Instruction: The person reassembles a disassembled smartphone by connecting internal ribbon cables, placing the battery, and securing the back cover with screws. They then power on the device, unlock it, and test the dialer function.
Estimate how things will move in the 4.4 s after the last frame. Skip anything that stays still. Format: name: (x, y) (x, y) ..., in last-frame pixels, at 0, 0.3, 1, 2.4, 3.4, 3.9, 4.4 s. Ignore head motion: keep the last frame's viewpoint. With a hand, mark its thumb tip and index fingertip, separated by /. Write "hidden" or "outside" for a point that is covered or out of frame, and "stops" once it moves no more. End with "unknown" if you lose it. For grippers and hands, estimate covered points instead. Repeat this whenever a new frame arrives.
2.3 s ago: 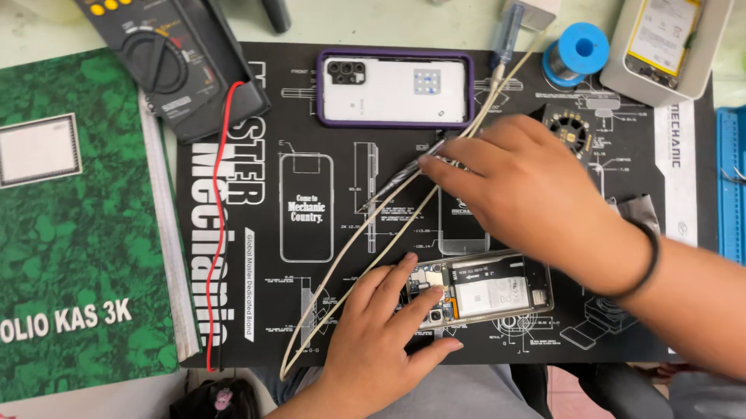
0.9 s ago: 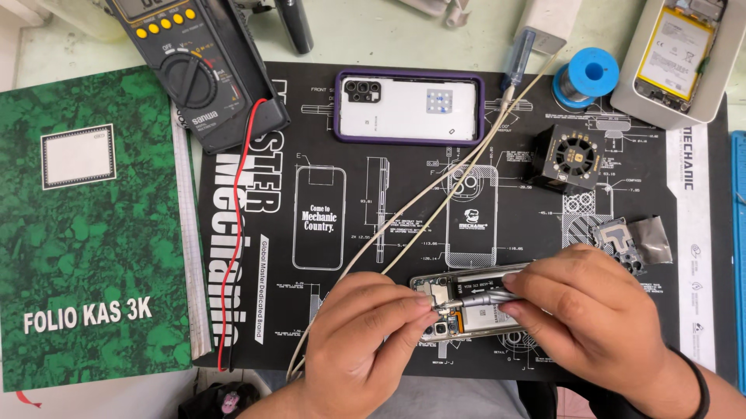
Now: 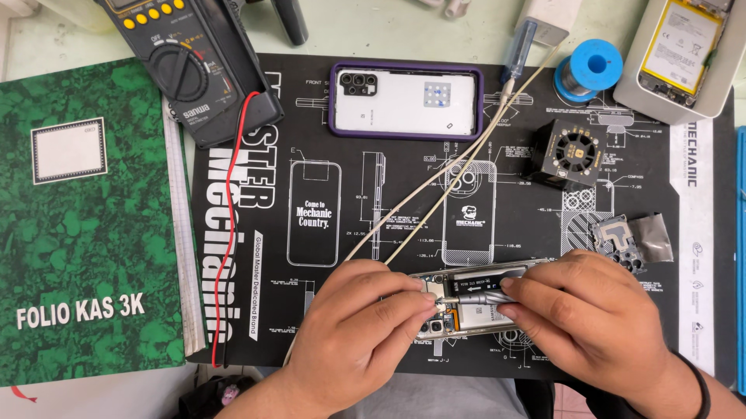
silver precision screwdriver: (490, 299) (491, 300) (492, 303) (523, 320) (530, 322) (500, 326) (477, 325)
left hand: (425, 316)/(427, 299) (423, 316)/(421, 302) (423, 322)/(423, 309) (441, 289)/(444, 231) (436, 286)/(440, 242) (443, 288)/(447, 244) (443, 288)/(448, 244)
right hand: (503, 310)/(515, 290) (510, 312)/(524, 291) (512, 314)/(524, 295) (570, 351)/(555, 321) (572, 344)/(580, 321) (524, 351)/(525, 331) (528, 376)/(497, 334)

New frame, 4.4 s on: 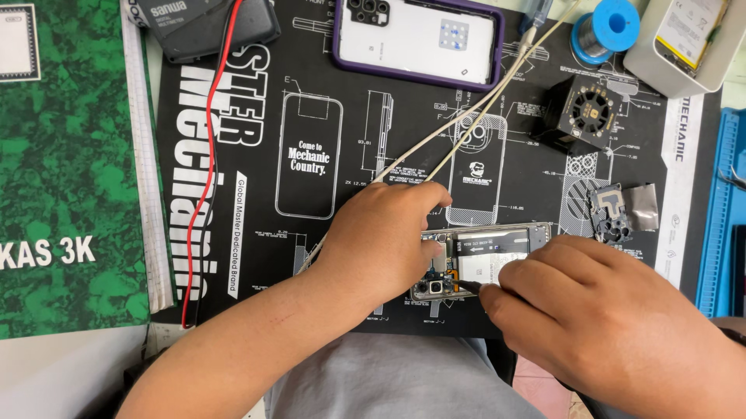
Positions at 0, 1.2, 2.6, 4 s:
silver precision screwdriver: (473, 287) hidden (466, 286) (495, 190)
left hand: (436, 251)/(444, 206) (440, 248)/(449, 203) (441, 248)/(443, 207) (407, 323)/(398, 269)
right hand: (521, 337)/(494, 296) (507, 319)/(485, 272) (518, 320)/(499, 292) (501, 216)/(509, 193)

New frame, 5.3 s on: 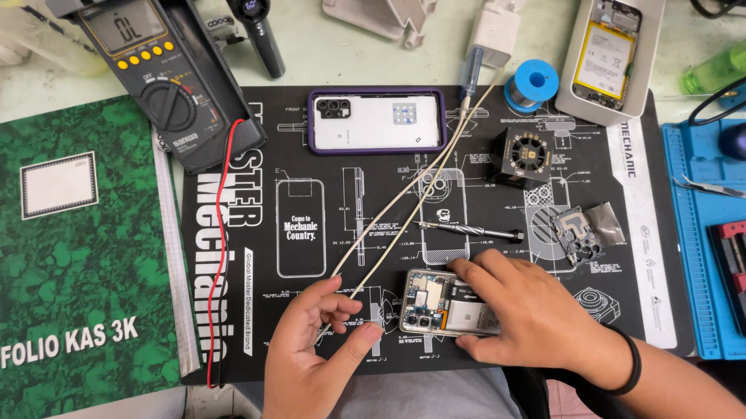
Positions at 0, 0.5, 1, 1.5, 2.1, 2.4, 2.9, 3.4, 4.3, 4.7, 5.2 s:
Samsung smartphone without back cover: (466, 306) (543, 264) (473, 266) (429, 257) (433, 261) (440, 264) (441, 262) stops
left hand: (373, 333)/(340, 282) (416, 332)/(392, 278) (453, 317)/(456, 260) (413, 294)/(430, 266) (395, 290)/(423, 265) (406, 294)/(424, 258) (436, 328)/(430, 258) (394, 281)/(429, 255) stops
right hand: (466, 345)/(453, 261) (619, 251)/(487, 226) (487, 273)/(454, 268) (451, 282)/(438, 253) (452, 289)/(446, 275) (462, 276)/(450, 277) (486, 275)/(458, 275) (447, 312)/(447, 269) (463, 293)/(450, 267) (460, 298)/(450, 268) (455, 304)/(450, 268)

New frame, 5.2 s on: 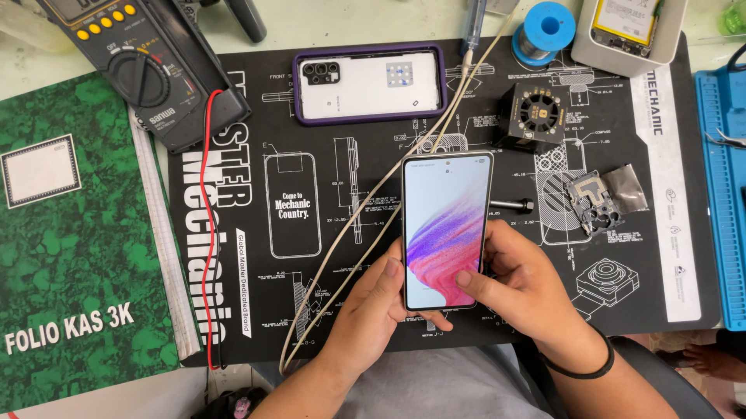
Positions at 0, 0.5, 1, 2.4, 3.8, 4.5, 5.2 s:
Samsung smartphone without back cover: (446, 232) (444, 232) (444, 232) (441, 237) (431, 239) (446, 238) (448, 236)
left hand: (389, 256)/(433, 229) (391, 255)/(435, 230) (390, 256)/(436, 231) (402, 266)/(431, 234) (397, 272)/(421, 238) (413, 284)/(432, 238) (428, 288)/(436, 236)
right hand: (460, 278)/(455, 242) (449, 298)/(452, 238) (459, 284)/(453, 236) (460, 279)/(452, 240) (450, 279)/(444, 241) (439, 266)/(450, 243) (458, 276)/(458, 242)

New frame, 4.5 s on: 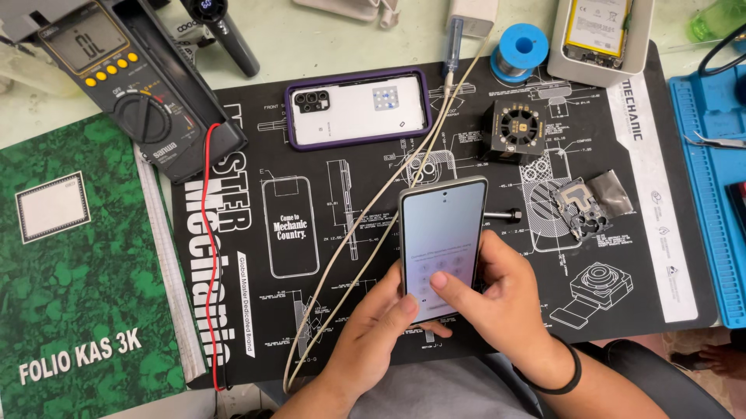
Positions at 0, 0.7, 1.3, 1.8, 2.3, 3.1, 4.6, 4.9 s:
left hand: (411, 297)/(428, 251) (427, 300)/(432, 249) (428, 303)/(433, 250) (417, 296)/(430, 245) stops
right hand: (437, 278)/(446, 254) (457, 287)/(455, 254) (447, 280)/(452, 261) (467, 302)/(453, 243) (465, 302)/(452, 240) (461, 301)/(447, 245) stops

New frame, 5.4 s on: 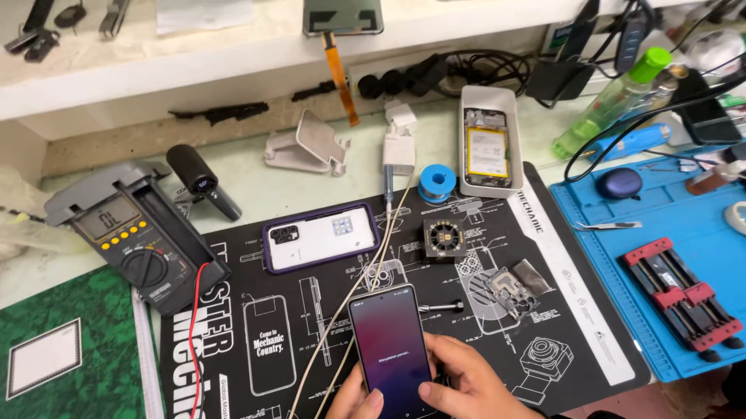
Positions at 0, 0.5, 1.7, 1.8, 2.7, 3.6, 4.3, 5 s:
Samsung smartphone without back cover: (392, 353) (394, 353) (392, 359) (379, 360) (372, 361) (386, 359) (400, 354) (394, 346)
left hand: (379, 386)/(393, 344) (381, 389)/(392, 345) (376, 400)/(389, 354) (365, 403)/(379, 357) (357, 397)/(372, 354) (372, 401)/(384, 357) (378, 395)/(396, 353) (376, 390)/(395, 354)
right hand: (420, 390)/(408, 334) (423, 391)/(412, 335) (425, 400)/(409, 346) (415, 400)/(402, 348) (407, 400)/(394, 341) (418, 400)/(404, 346) (433, 394)/(415, 340) (441, 392)/(420, 327)

